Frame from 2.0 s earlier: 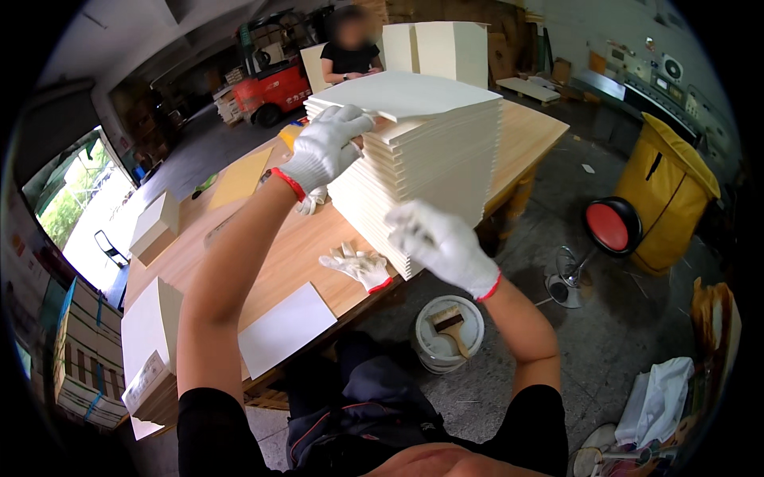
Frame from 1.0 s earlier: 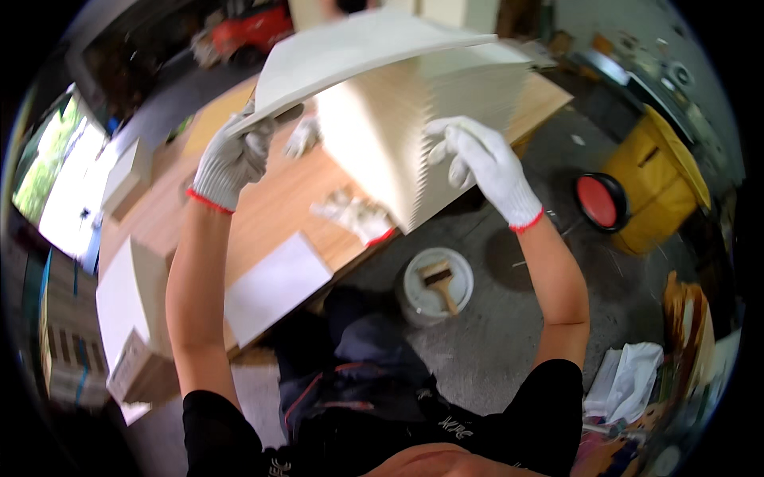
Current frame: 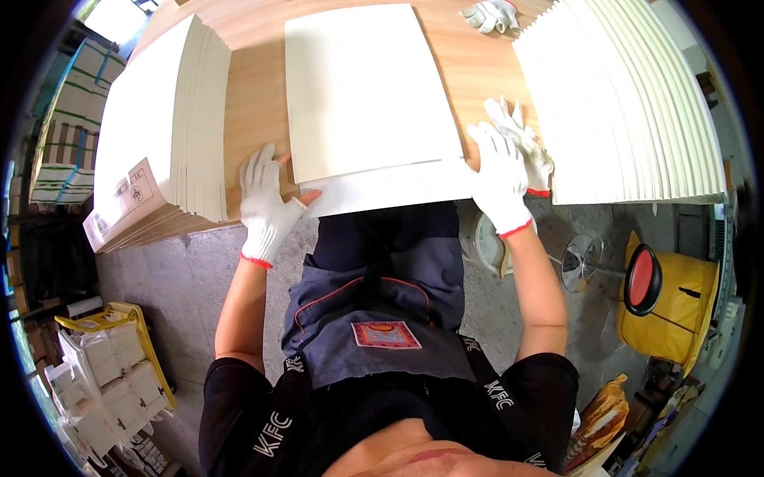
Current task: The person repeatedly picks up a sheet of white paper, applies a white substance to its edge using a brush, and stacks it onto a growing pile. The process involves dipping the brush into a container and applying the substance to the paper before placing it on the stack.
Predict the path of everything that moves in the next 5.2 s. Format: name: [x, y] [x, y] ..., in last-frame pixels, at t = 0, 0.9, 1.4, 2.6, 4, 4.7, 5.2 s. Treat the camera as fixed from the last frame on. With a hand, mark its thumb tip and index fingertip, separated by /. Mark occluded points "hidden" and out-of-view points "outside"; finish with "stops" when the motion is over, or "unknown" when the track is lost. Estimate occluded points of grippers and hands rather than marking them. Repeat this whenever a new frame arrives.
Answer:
cream paper pad: [368, 91] [367, 83] [371, 84] [366, 81] [371, 82] [368, 75] [369, 63]
brown printed label with white back: [384, 187] [377, 188] [382, 188] [377, 190] [398, 191] [382, 146] [386, 143]
left hand: [311, 191]/[284, 153] [314, 194]/[291, 166] [312, 193]/[289, 162] [318, 191]/[293, 157] [336, 198]/[347, 166] [330, 143]/[313, 140] [334, 138]/[399, 136]
right hand: [454, 156]/[473, 128] [447, 170]/[468, 138] [444, 169]/[464, 137] [448, 167]/[469, 133] [453, 161]/[464, 130] [422, 127]/[431, 118] [464, 123]/[465, 101]

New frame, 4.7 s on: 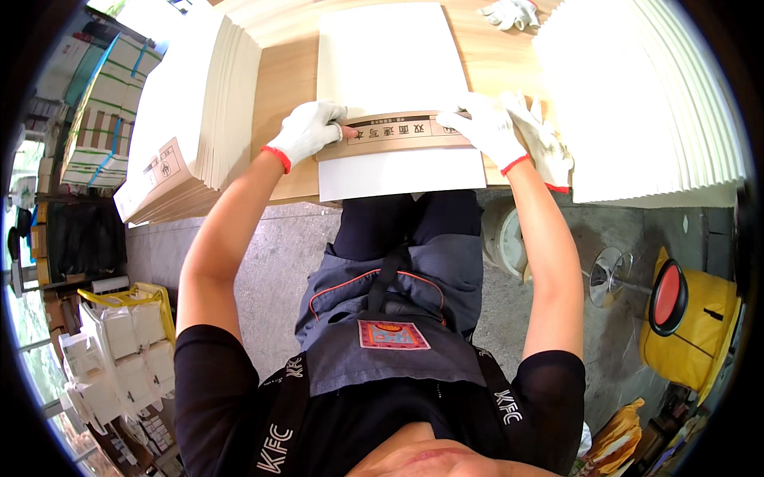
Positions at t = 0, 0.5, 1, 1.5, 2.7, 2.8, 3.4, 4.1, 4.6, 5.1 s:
cream paper pad: [388, 69] [389, 58] [390, 58] [387, 61] [385, 57] [390, 51] [201, 71] [170, 107] [164, 98] [164, 98]
brown printed label with white back: [394, 132] [395, 133] [389, 136] [394, 135] [399, 113] [404, 103] [200, 162] [182, 162] [143, 179] [143, 179]
loose white glove with red cuff: [543, 143] [549, 147] [407, 153] [297, 165] [543, 141] stops
left hand: [352, 134]/[336, 130] [355, 129]/[420, 129] [360, 130]/[419, 131] [354, 123]/[411, 129] [348, 105]/[352, 109] [347, 97]/[351, 100] [141, 180]/[136, 157] [137, 184]/[133, 176] [434, 57]/outside [709, 120]/[710, 98]
right hand: [440, 120]/[451, 112] [482, 116]/[483, 95] [420, 150]/[413, 144] [330, 161]/[328, 156] [483, 73]/[488, 85] [486, 60]/[490, 74] [333, 43]/[339, 24] [224, 92]/[235, 89] [348, 162]/[363, 138] [524, 239]/[523, 214]

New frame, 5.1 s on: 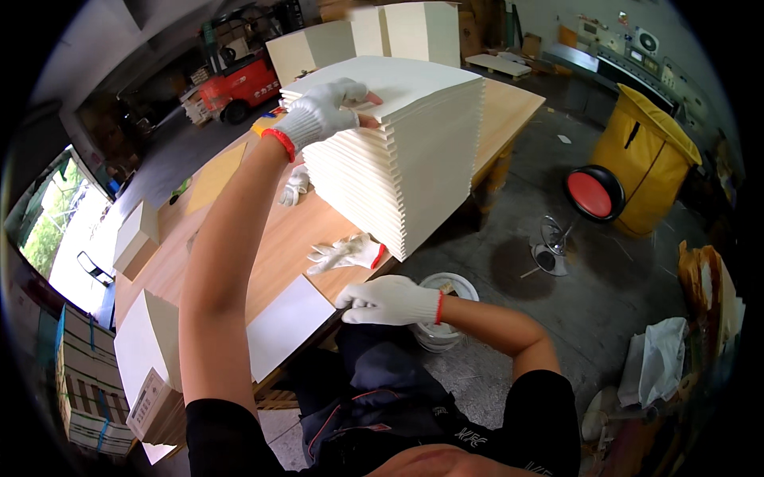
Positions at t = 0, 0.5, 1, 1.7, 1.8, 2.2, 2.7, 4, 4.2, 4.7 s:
cream paper pad: [388, 83] [386, 78] [390, 79] [322, 115] [294, 169] [260, 286] [257, 289] stops
brown printed label with white back: [286, 324] [286, 324] [286, 324] [286, 324] [286, 324] [286, 324] [292, 342] stops
left hand: [374, 119]/[372, 102] [360, 108]/[357, 94] [332, 85]/[351, 95] [245, 174]/[261, 174] [215, 233]/[224, 228] [231, 329]/[227, 323] [272, 368]/[243, 354] [271, 367]/[245, 356] [270, 368]/[245, 358] [283, 371]/[262, 341]
right hand: [350, 315]/[348, 304] [410, 139]/[393, 107] [406, 143]/[389, 104] [408, 181]/[395, 193] [379, 191]/[359, 222] [307, 268]/[317, 273] [325, 301]/[323, 271] stops

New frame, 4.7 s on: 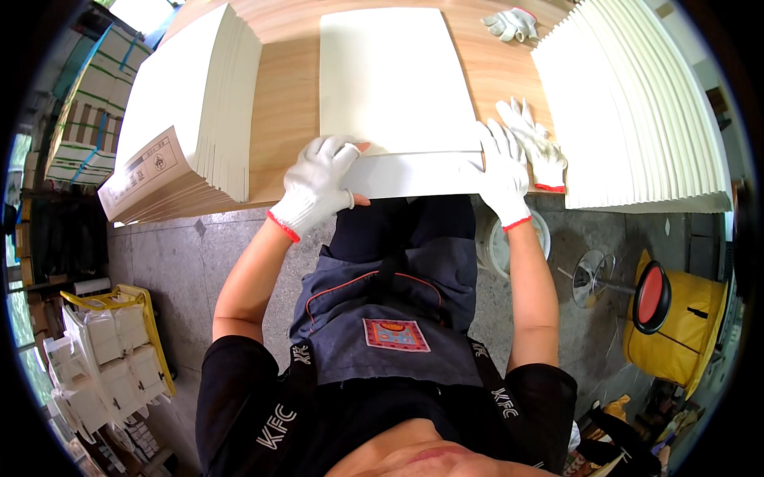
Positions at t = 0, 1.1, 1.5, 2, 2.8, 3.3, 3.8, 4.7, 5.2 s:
cream paper pad: [394, 79] [393, 66] [394, 65] [400, 66] [394, 69] [394, 69] [393, 59] [155, 99] [163, 89]
brown printed label with white back: [408, 174] [408, 137] [400, 134] [405, 138] [408, 132] [401, 135] [402, 107] [162, 161] [139, 169]
loose white glove with red cuff: [535, 144] [535, 144] [535, 142] [317, 159] [535, 138] [541, 152] stops
left hand: [359, 199]/[361, 149] [347, 143]/[392, 118] [356, 135]/[422, 136] [411, 143]/[417, 129] [404, 136]/[427, 119] [318, 149]/[333, 148] [325, 105]/[329, 106] [122, 180]/[124, 176] outside
right hand: [459, 163]/[483, 125] [439, 123]/[450, 120] [520, 138]/[512, 123] [338, 161]/[337, 156] [522, 133]/[502, 108] [459, 152]/[457, 130] [469, 83]/[453, 83] [216, 75]/[246, 86] [279, 102]/[288, 111]

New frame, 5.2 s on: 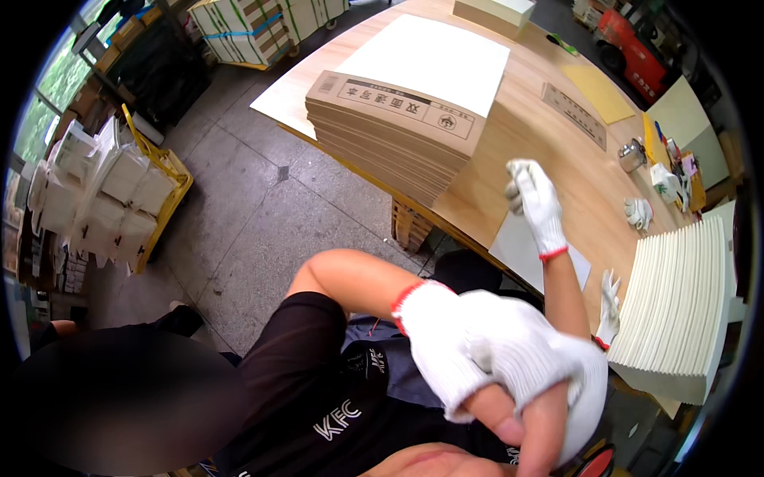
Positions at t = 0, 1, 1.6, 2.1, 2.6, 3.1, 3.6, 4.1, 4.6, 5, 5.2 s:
cream paper pad: [723, 304] [723, 304] [716, 326] [718, 316] [721, 298] [589, 207] [556, 206] stops
brown printed label with white back: [525, 253] [525, 253] [525, 253] [525, 253] [525, 253] [525, 253] [520, 273] stops
left hand: [497, 452]/[515, 462] outside [700, 322]/[706, 332] [727, 313]/[719, 317] [723, 282]/[719, 290] [549, 189]/[555, 169] [490, 227]/[493, 186] [486, 242]/[488, 205] stops
right hand: [520, 168]/[513, 176] [596, 365]/[588, 359] [614, 378]/[605, 370] [688, 380]/[707, 366] [682, 405]/[688, 398] [626, 275]/[606, 273] [577, 271]/[593, 266] [558, 288]/[586, 274] stops

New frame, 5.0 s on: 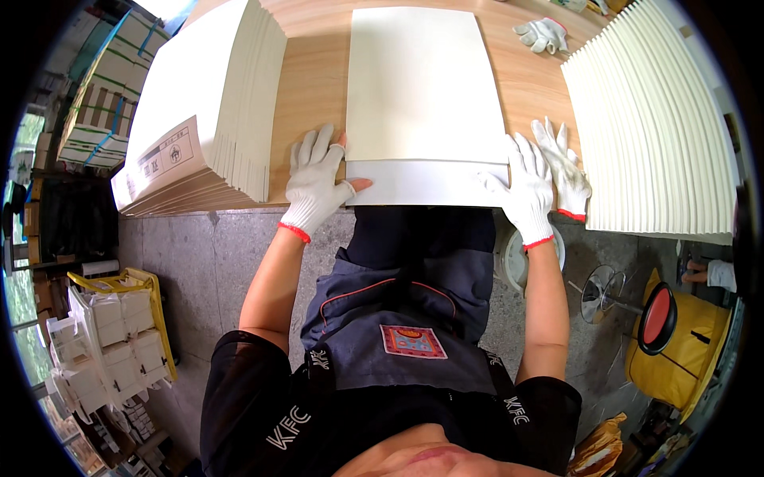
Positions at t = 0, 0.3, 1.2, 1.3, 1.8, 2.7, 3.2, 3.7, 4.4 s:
cream paper pad: [424, 83] [425, 82] [425, 80] [428, 75] [433, 74] [430, 69] [433, 64] [458, 76] [440, 70]
brown printed label with white back: [426, 182] [425, 183] [421, 155] [427, 136] [426, 142] [434, 143] [419, 139] [427, 135] [428, 112]
loose white glove with red cuff: [565, 171] [565, 171] [565, 171] [565, 171] [565, 171] [340, 157] [474, 153] [553, 159] [553, 159]
left hand: [364, 183]/[339, 150] [364, 182]/[339, 148] [368, 156]/[375, 146] [378, 137]/[372, 130] [379, 137]/[421, 112] [423, 141]/[442, 123] [413, 142]/[444, 125] [396, 167]/[410, 142] [340, 103]/[354, 108]
right hand: [482, 176]/[512, 138] [482, 176]/[513, 139] [465, 150]/[475, 138] [464, 138]/[477, 125] [460, 133]/[476, 133] [366, 156]/[362, 152] [476, 161]/[474, 144] [487, 151]/[477, 137] [491, 90]/[490, 99]

